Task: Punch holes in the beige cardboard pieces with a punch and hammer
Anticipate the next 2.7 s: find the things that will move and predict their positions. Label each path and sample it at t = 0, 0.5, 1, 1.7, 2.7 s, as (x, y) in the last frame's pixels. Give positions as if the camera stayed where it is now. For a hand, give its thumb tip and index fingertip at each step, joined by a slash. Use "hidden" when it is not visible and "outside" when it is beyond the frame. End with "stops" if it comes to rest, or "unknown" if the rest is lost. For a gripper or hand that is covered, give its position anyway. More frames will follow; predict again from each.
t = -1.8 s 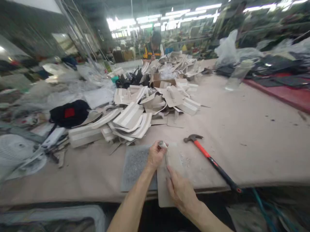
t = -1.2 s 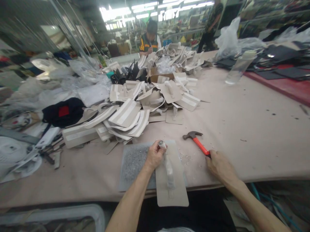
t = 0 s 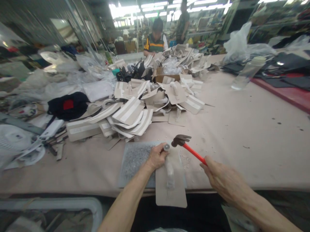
red and black claw hammer: (201, 160) (206, 164) (206, 164) (203, 161) hidden
metal hole punch: (167, 148) (165, 148) (158, 139) (162, 148) (166, 151)
left hand: (167, 153)/(169, 151) (169, 153)/(169, 150) (164, 142)/(162, 139) (166, 151)/(166, 150) (166, 155)/(168, 153)
right hand: (200, 166)/(204, 170) (175, 175)/(167, 171) (169, 162)/(172, 152) (202, 161)/(204, 163) unknown

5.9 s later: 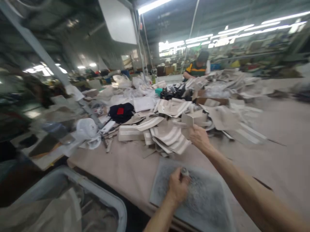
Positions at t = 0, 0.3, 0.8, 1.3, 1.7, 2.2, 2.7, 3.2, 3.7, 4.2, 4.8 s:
red and black claw hammer: hidden (278, 227) (278, 227) (278, 227) (275, 226) (277, 227) (261, 205) (258, 209) (281, 228) stops
metal hole punch: (185, 173) (180, 173) (202, 172) (199, 175) (197, 173) (202, 180) (201, 180) (201, 178) (200, 178) (190, 160) (202, 178)
beige cardboard piece: (189, 126) (227, 202) (209, 220) (206, 220) (206, 220) (206, 220) (206, 220) (206, 220) (208, 220) (213, 215) (214, 229)
left hand: (187, 178)/(187, 174) (185, 175)/(184, 173) (209, 178)/(204, 171) (204, 180)/(201, 174) (204, 179)/(199, 172) (204, 185)/(206, 181) (203, 184)/(206, 183) (203, 185)/(207, 182) (205, 185)/(205, 180) (197, 164)/(191, 159) (209, 184)/(207, 180)
right hand: (190, 130)/(188, 133) (232, 215)/(226, 226) outside outside outside (269, 218)/(272, 227) (260, 206)/(270, 218) (253, 216)/(261, 226) (215, 223)/(204, 213) (220, 202)/(219, 193) (204, 201)/(207, 196)

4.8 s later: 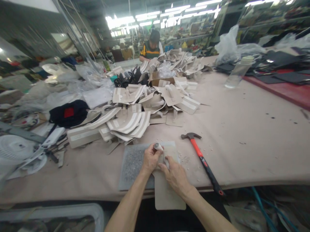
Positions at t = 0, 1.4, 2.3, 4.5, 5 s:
red and black claw hammer: (201, 157) (200, 157) (190, 163) (200, 155) (200, 155)
metal hole punch: (158, 148) (163, 148) (165, 151) (148, 154) (136, 154)
beige cardboard piece: (142, 125) (142, 125) (142, 125) (139, 126) (160, 171)
left hand: (163, 150)/(162, 148) (166, 152)/(167, 151) (166, 154)/(168, 152) (151, 155)/(151, 154) (139, 153)/(137, 151)
right hand: (161, 164)/(164, 159) (198, 158)/(198, 159) (195, 163)/(198, 169) (144, 122)/(146, 123) (175, 159)/(169, 160)

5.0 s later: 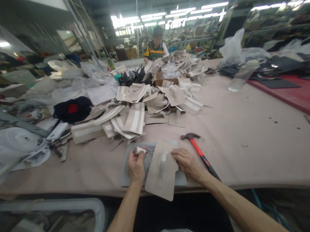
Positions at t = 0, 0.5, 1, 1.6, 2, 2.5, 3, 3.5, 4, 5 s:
red and black claw hammer: (202, 155) (202, 155) (202, 155) (202, 156) (198, 138) (236, 113) (197, 142) (201, 157) stops
metal hole punch: (139, 151) (159, 149) (160, 144) (161, 143) (164, 143) (164, 144) (165, 144) (162, 143) (155, 140) (164, 146)
beige cardboard piece: (162, 169) (168, 172) (169, 173) (169, 172) (169, 172) (169, 172) (169, 172) (169, 173) (173, 173) (172, 176)
left hand: (143, 150)/(140, 148) (163, 151)/(162, 149) (164, 144)/(163, 143) (164, 145)/(164, 144) (166, 147)/(167, 146) (165, 148)/(167, 147) (166, 149)/(167, 147) (167, 147)/(166, 144) (160, 142)/(158, 141) (167, 150)/(167, 147)
right hand: (178, 158)/(172, 159) (179, 156)/(173, 158) (181, 156)/(174, 155) (202, 162)/(203, 160) (193, 141)/(196, 148) (215, 129)/(216, 134) (196, 147)/(199, 152) (168, 171)/(163, 167) (167, 163)/(171, 159) (195, 160)/(197, 161)

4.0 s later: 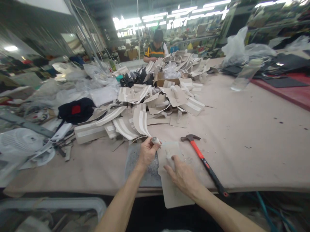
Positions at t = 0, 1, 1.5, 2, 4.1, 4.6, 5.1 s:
red and black claw hammer: (202, 158) (201, 158) (198, 150) (192, 156) (201, 153) stops
metal hole punch: (155, 140) (165, 146) (167, 147) (168, 147) (148, 148) (139, 151) (161, 142)
beige cardboard piece: (140, 120) (140, 120) (140, 120) (140, 120) (132, 115) (161, 155) (170, 175)
left hand: (161, 143)/(159, 142) (167, 151)/(168, 148) (168, 152)/(170, 151) (168, 152)/(169, 152) (151, 152)/(151, 150) (144, 151)/(143, 150) (165, 145)/(162, 141)
right hand: (168, 164)/(171, 160) (196, 160)/(198, 162) (196, 156)/(201, 162) (196, 157)/(200, 163) (132, 129)/(138, 125) (167, 151)/(165, 154) (175, 182)/(176, 192)

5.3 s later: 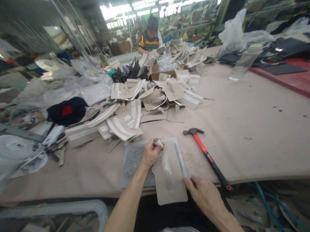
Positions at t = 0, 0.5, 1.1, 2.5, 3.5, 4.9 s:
red and black claw hammer: (206, 152) (203, 153) (194, 156) (206, 154) (206, 154) (222, 140)
metal hole punch: (158, 142) (159, 143) (162, 147) (129, 129) (161, 144) (164, 146)
beige cardboard piece: (169, 173) (169, 175) (169, 175) (166, 166) (170, 174) (171, 175)
left hand: (162, 145)/(161, 141) (163, 147)/(163, 143) (163, 149)/(166, 148) (137, 131)/(135, 129) (164, 146)/(163, 144) (165, 150)/(167, 148)
right hand: (187, 175)/(192, 187) (202, 156)/(204, 158) (194, 157)/(201, 161) (174, 160)/(171, 157) (161, 165)/(166, 157) (209, 150)/(210, 157)

